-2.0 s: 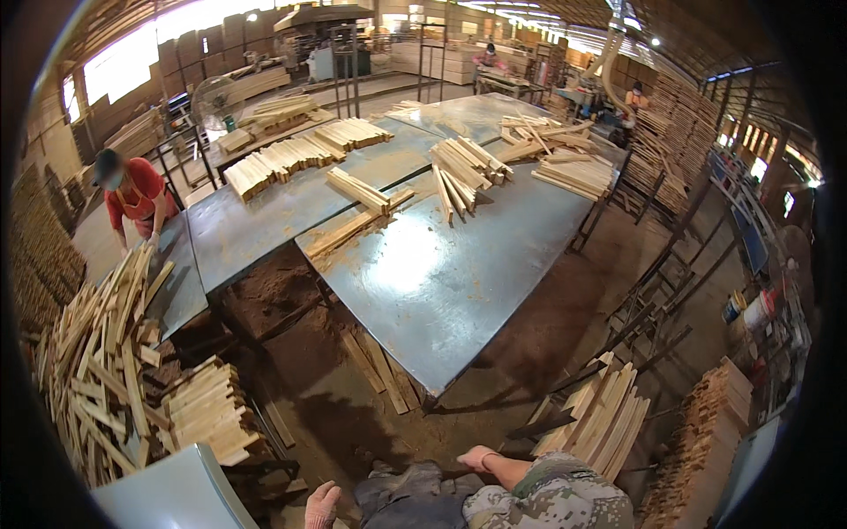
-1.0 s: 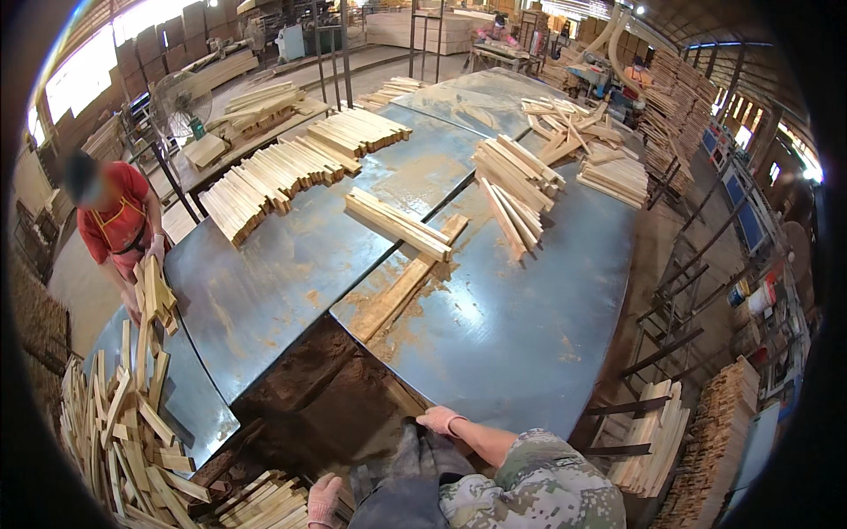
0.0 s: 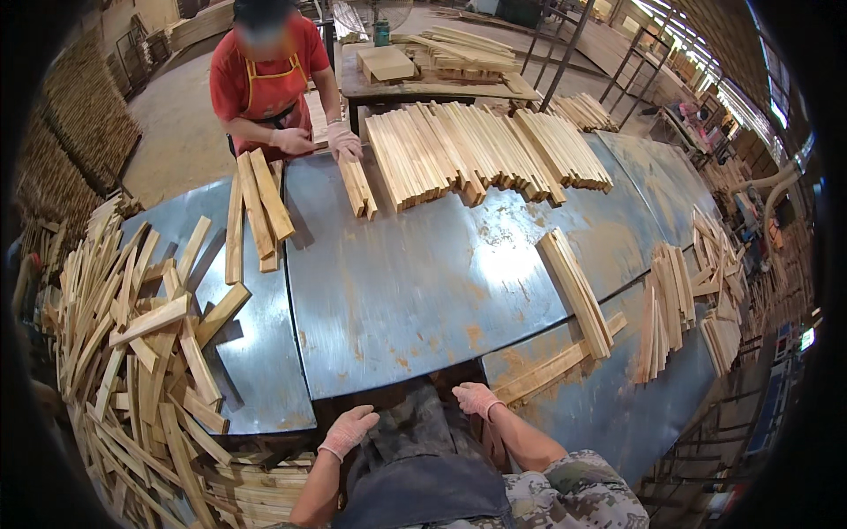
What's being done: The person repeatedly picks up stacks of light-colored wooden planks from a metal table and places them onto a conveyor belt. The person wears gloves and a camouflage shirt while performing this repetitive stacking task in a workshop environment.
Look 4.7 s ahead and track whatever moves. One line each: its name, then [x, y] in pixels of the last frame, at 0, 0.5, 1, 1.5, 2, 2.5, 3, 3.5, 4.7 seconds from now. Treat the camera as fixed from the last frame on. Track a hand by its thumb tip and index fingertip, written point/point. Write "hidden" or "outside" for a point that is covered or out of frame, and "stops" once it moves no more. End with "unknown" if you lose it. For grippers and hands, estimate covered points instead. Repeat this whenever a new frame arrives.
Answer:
bundle of light wooden planks: [423, 152] [423, 152] [423, 152] [423, 152] [414, 158] [416, 190] [418, 299] [418, 310] [374, 399]
left hand: [376, 417]/[370, 408] [396, 349]/[387, 355] [386, 236]/[365, 236] [389, 204]/[378, 197] [358, 171]/[334, 181] [361, 225]/[340, 231] [335, 352]/[326, 358] [334, 332]/[324, 322] [329, 458]/[314, 433]
right hand: [453, 387]/[453, 389] [466, 265]/[474, 265] [481, 187]/[498, 188] [480, 199]/[491, 188] [459, 162]/[476, 156] [474, 204]/[490, 202] [493, 315]/[500, 323] [494, 306]/[497, 298] [483, 331]/[470, 330]

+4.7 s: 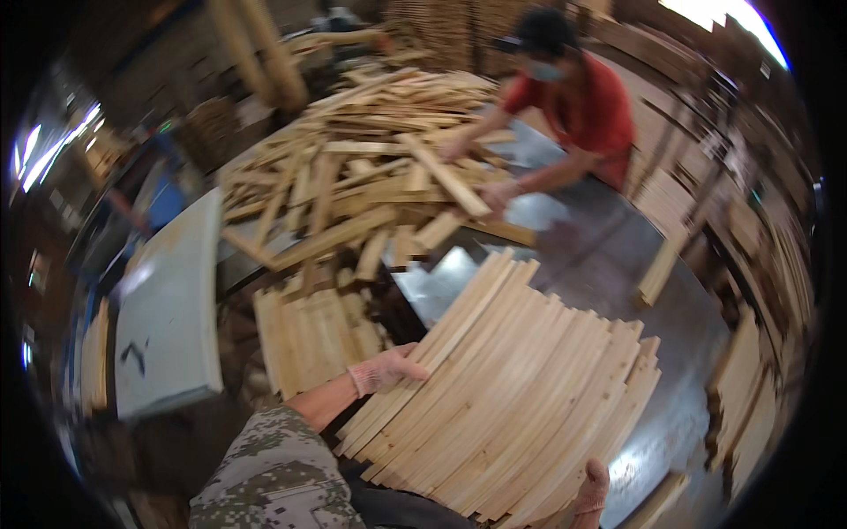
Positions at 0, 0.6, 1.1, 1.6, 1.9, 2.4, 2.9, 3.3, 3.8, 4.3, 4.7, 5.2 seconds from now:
bundle of light wooden planks: [503, 397] [199, 420] [155, 413] [132, 367] [116, 358] [105, 361] [100, 362] [94, 363] [88, 364] [89, 367] [74, 373] [74, 373]
small bundle of light wooden planks: hidden hidden hidden hidden hidden hidden hidden [115, 346] [125, 391] stops
left hand: [426, 375]/[441, 354] [184, 440]/[196, 413] [151, 434]/[159, 425] [125, 364]/[128, 369] [115, 358]/[109, 355] [105, 360]/[100, 357] [115, 368]/[113, 356] [113, 369]/[110, 357] [112, 370]/[108, 357] [110, 376]/[109, 359] [85, 388]/[79, 381] [78, 405]/[70, 401]
right hand: [594, 465]/[588, 453] [327, 408]/[340, 377] [221, 358]/[225, 362] [186, 327]/[191, 324] [158, 325]/[165, 320] [131, 328]/[146, 326] [115, 342]/[116, 320] [114, 341]/[113, 324] [110, 348]/[109, 333] [117, 351]/[118, 339] [116, 355]/[114, 347] [125, 357]/[120, 336]

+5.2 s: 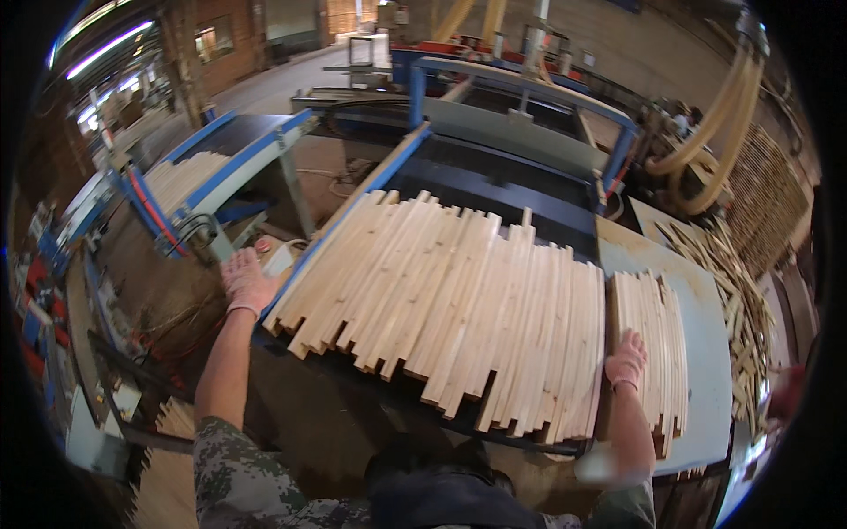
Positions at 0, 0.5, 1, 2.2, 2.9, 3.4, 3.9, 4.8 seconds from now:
small bundle of light wooden planks: [648, 350] [648, 350] [648, 350] [648, 350] [648, 350] [648, 350] [639, 414] [520, 395]
left hand: [274, 276]/[247, 246] [333, 492]/[340, 487] [333, 513]/[331, 514] [437, 523]/[429, 517] outside [340, 521]/[343, 521] outside [466, 446]/[447, 408]
right hand: [616, 359]/[632, 331] [602, 420]/[625, 393] [589, 423]/[617, 397] outside outside outside [679, 446]/[690, 443] [567, 400]/[575, 399]

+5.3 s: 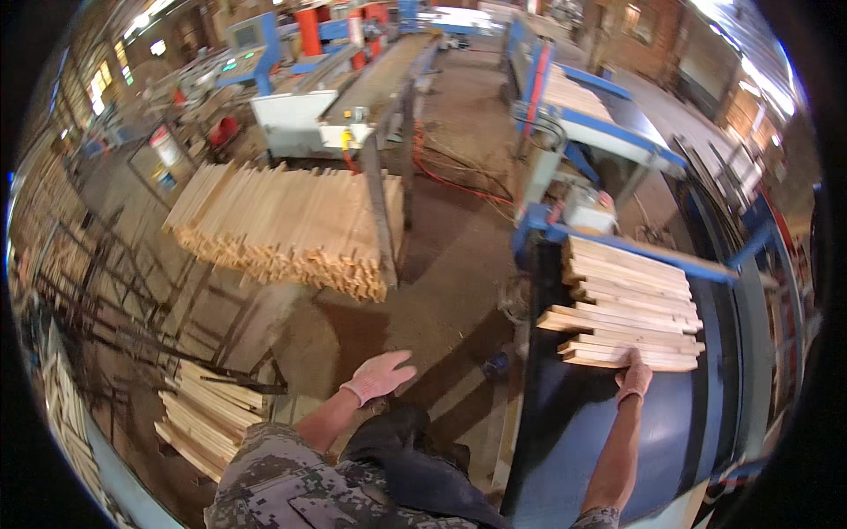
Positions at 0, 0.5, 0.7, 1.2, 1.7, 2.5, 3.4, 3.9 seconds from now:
bundle of light wooden planks: [347, 212] [347, 212] [347, 212] [347, 212] [337, 209] [329, 222] [323, 223] [314, 209]
left hand: [414, 372]/[410, 356] [332, 383]/[334, 388] [322, 381]/[321, 386] [291, 334]/[291, 338] [288, 263]/[296, 273] [270, 292]/[280, 299] [288, 260]/[292, 274] [276, 261]/[281, 269]
right hand: [637, 349]/[634, 355] [580, 373]/[592, 374] [463, 372]/[476, 368] [387, 332]/[397, 333] [392, 273]/[398, 287] [378, 303]/[376, 312] [380, 275]/[383, 286] [368, 273]/[372, 288]

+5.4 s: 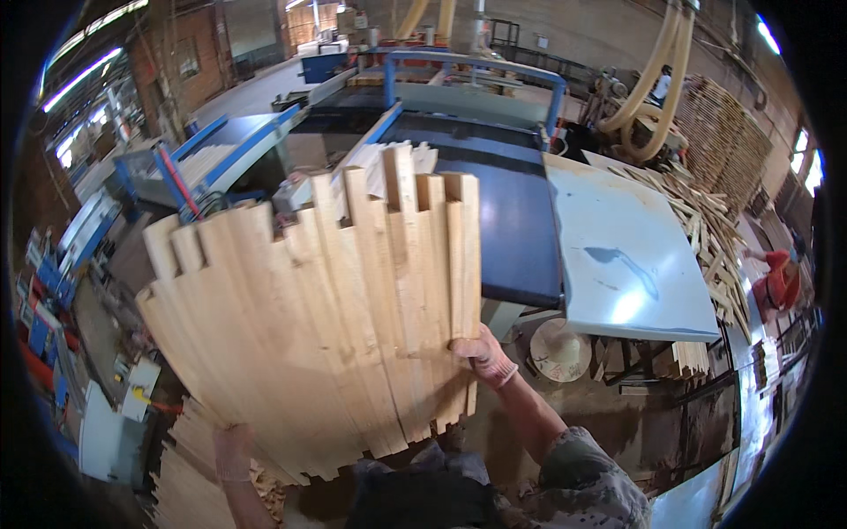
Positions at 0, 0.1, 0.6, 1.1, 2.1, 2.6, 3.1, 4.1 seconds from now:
bundle of light wooden planks: [331, 324] [388, 297] [544, 228] [518, 186] [487, 167] stops
left hand: [245, 422]/[240, 408] [287, 386]/[284, 367] [464, 265]/[465, 269] [472, 223]/[444, 227] [292, 198]/[270, 182] [295, 204]/[270, 186] [397, 348]/[401, 358] [365, 419]/[352, 426]
right hand: [451, 347]/[440, 325] [503, 327]/[489, 314] [603, 293]/[591, 294] [581, 248]/[577, 254] [546, 216]/[549, 229] [559, 235]/[558, 237] [543, 276]/[535, 282] [479, 502]/[468, 510]

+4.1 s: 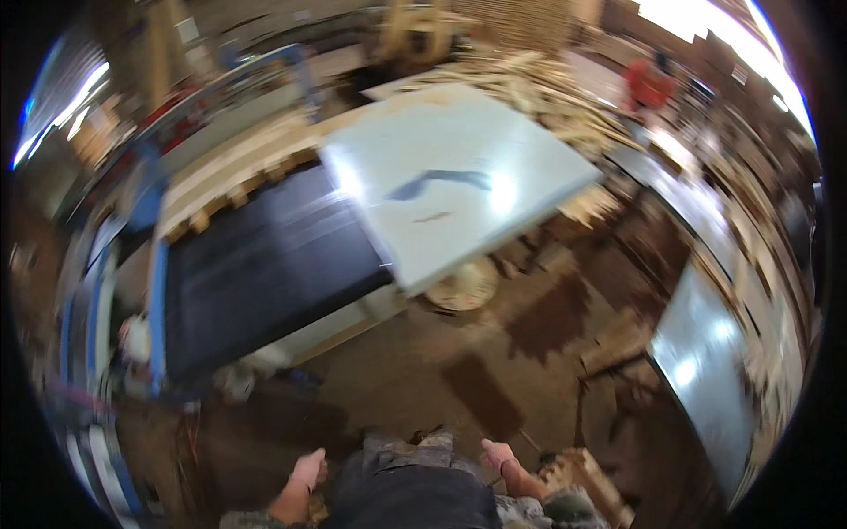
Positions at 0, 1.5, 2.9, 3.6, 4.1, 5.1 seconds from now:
left hand: [326, 447]/[321, 461] outside outside outside outside outside
right hand: [484, 442]/[482, 454] [404, 458]/[415, 459] [379, 438]/[389, 434] outside outside outside

